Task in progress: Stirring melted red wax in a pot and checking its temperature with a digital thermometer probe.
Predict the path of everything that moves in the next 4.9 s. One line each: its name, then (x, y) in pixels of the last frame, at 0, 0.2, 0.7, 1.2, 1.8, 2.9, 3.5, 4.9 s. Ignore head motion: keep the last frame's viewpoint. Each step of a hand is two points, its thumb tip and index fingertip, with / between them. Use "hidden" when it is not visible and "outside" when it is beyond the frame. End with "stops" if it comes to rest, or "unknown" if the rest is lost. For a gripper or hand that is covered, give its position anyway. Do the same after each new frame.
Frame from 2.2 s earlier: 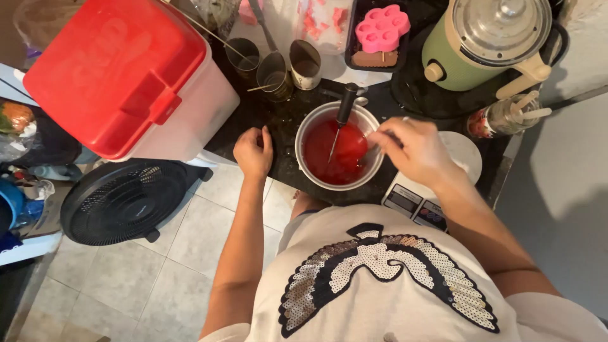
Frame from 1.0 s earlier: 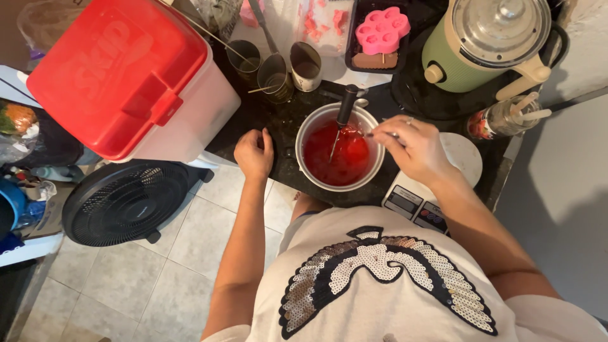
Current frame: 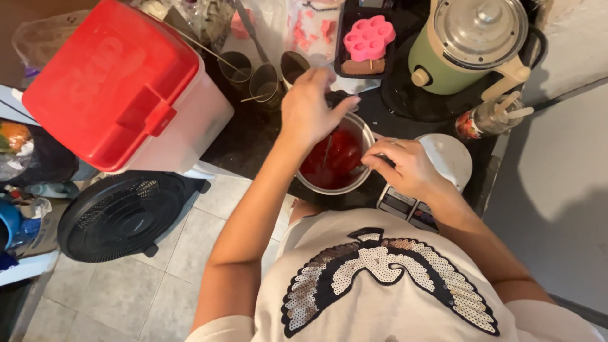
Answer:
metal table knife: (369, 161) (369, 147) (367, 144) (364, 130) (354, 141) (362, 153) (359, 152) (356, 151)
black digital probe thermometer: (332, 133) (334, 125) (328, 121) (315, 123) (306, 128) (325, 120) stops
left hand: (355, 104)/(334, 83) (350, 100)/(334, 90) (336, 105)/(331, 89) (313, 105)/(321, 91) (305, 116)/(311, 102) (325, 105)/(335, 91) (320, 107)/(324, 92) (258, 142)/(261, 142)
right hand: (365, 156)/(367, 160) (375, 136)/(375, 139) (373, 137)/(374, 140) (372, 121)/(370, 124) (359, 120)/(360, 125) (376, 140)/(376, 147) (373, 133)/(376, 131) (371, 145)/(370, 133)

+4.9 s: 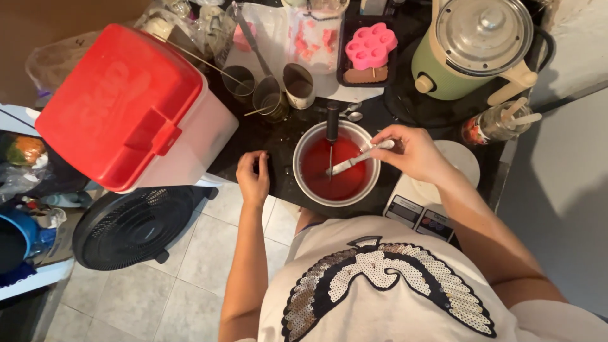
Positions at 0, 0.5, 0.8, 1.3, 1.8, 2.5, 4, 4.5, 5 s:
pale metal cylinder mold: (298, 85) (298, 85) (298, 85) (298, 85) (300, 84) (268, 116) stops
dark metal cylinder mold with short stick: (270, 99) (270, 99) (270, 99) (252, 92) (247, 89) stops
dark metal cylinder mold with long stick: (237, 82) (237, 82) (237, 82) (221, 80) (216, 78) stops
left hand: (262, 152)/(265, 153) (267, 152)/(267, 154) (281, 122)/(245, 113) (263, 106)/(231, 103) (318, 101)/(279, 73) (280, 131)/(250, 107) (272, 139)/(251, 135) (293, 64)/(301, 61) (357, 28)/(345, 47)
right hand: (375, 154)/(373, 143) (387, 145)/(382, 143) (377, 147)/(372, 144) (380, 151)/(374, 147) (373, 159)/(369, 157) (371, 137)/(368, 132) (384, 75)/(399, 63) (384, 68)/(392, 68) (380, 71)/(392, 65)

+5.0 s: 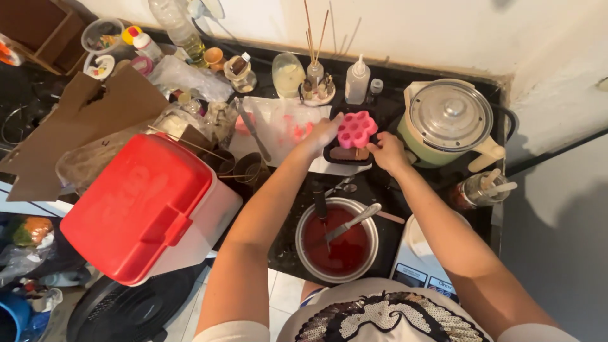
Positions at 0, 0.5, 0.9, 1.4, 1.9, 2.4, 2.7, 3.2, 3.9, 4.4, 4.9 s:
black tray with pink silicone mold: (352, 136) (320, 110) (302, 125) (296, 129) stops
white paper towel: (342, 168) (342, 168) (342, 168) (350, 144) (349, 140) (354, 143) (361, 132) (373, 98) (351, 147) (324, 210) (262, 208)
left hand: (344, 113)/(335, 126) (303, 78)/(303, 93) (288, 104)/(279, 113) (342, 134)/(341, 129) (335, 125)/(333, 123) (336, 121)/(333, 117) (334, 125)/(334, 118) (356, 133)/(360, 119) (335, 131)/(340, 121) (305, 173)/(313, 168) (252, 198)/(254, 183)
right hand: (368, 144)/(379, 137) (337, 119)/(349, 112) (319, 135)/(328, 128) (346, 137)/(359, 122) (352, 125)/(365, 123) (371, 131)/(383, 137) (379, 120)/(388, 121) (397, 85)/(400, 77) (355, 127)/(359, 129) (351, 174)/(343, 166) (319, 218)/(308, 190)

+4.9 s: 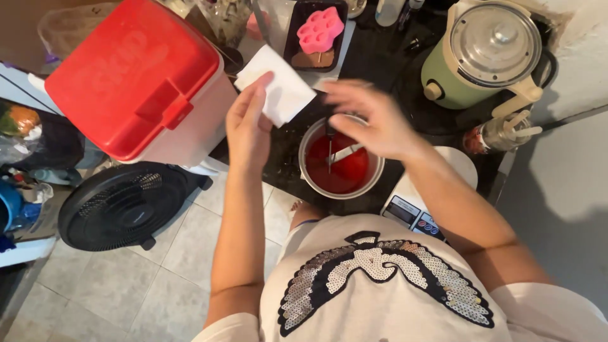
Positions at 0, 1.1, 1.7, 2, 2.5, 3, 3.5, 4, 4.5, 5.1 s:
metal table knife: (353, 149) (373, 169) (451, 88) (422, 91) (437, 108) (394, 134) (451, 73) (432, 79) (445, 92) (382, 129)
white paper towel: (275, 85) (281, 126) (325, 127) (325, 126) (318, 113) (314, 113) (326, 117) (329, 118) (317, 113) (309, 111)
left hand: (261, 89)/(265, 75) (273, 141)/(271, 114) (316, 150)/(318, 109) (316, 149)/(318, 107) (320, 136)/(309, 93) (315, 139)/(305, 94) (323, 141)/(320, 95) (326, 144)/(323, 97) (316, 140)/(307, 94) (307, 137)/(299, 91)
right hand: (332, 120)/(326, 85) (382, 165)/(381, 165) (500, 62)/(472, 63) (452, 73)/(434, 72) (479, 77)/(469, 85) (418, 104)/(410, 114) (539, 14)/(503, 30) (470, 50)/(451, 55) (501, 48)/(489, 59) (399, 83)/(393, 97)

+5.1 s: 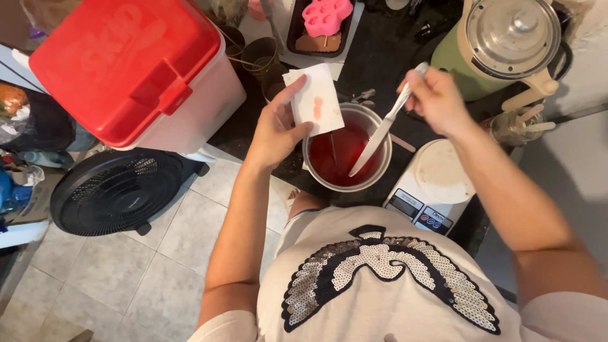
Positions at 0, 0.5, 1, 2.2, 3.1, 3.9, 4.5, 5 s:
metal table knife: (389, 121) (439, 47) hidden (387, 140) (448, 131) (445, 80) (416, 127) (377, 120)
white paper towel: (315, 100) (336, 112) (342, 110) (317, 113) (323, 104) (339, 101) (326, 104) (328, 102)
left hand: (312, 127)/(305, 78) (328, 138)/(329, 87) (335, 138)/(335, 85) (311, 141)/(307, 91) (317, 133)/(314, 81) (333, 131)/(332, 77) (320, 134)/(315, 82) (320, 133)/(314, 80)
right hand: (410, 72)/(403, 87) outside/(496, 2) unknown

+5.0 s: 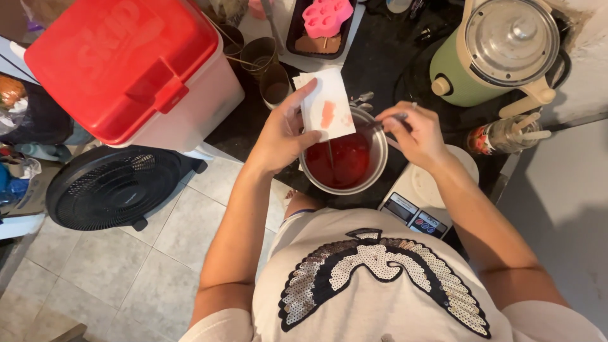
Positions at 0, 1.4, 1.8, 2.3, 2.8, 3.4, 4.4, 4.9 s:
metal table knife: (374, 123) (334, 136) (351, 135) (359, 139) (373, 150) (375, 122) hidden hidden
black digital probe thermometer: (330, 150) (330, 150) (330, 150) (330, 150) (330, 150) (319, 125) (355, 143) (367, 174)
white paper towel: (325, 105) (274, 105) (256, 112) (270, 131) (260, 126) (260, 126) (270, 131) (261, 139)
left hand: (317, 135)/(312, 81) (274, 138)/(256, 86) (261, 145)/(240, 99) (282, 153)/(257, 125) (292, 126)/(274, 104) (320, 118)/(317, 103) (256, 125)/(234, 119) (250, 139)/(243, 139)
right hand: (383, 119)/(377, 121) (321, 117)/(314, 105) (338, 110)/(337, 106) (352, 118)/(351, 111) (377, 138)/(374, 137) (383, 111)/(380, 113) (357, 148)/(352, 134) (368, 183)/(361, 165)

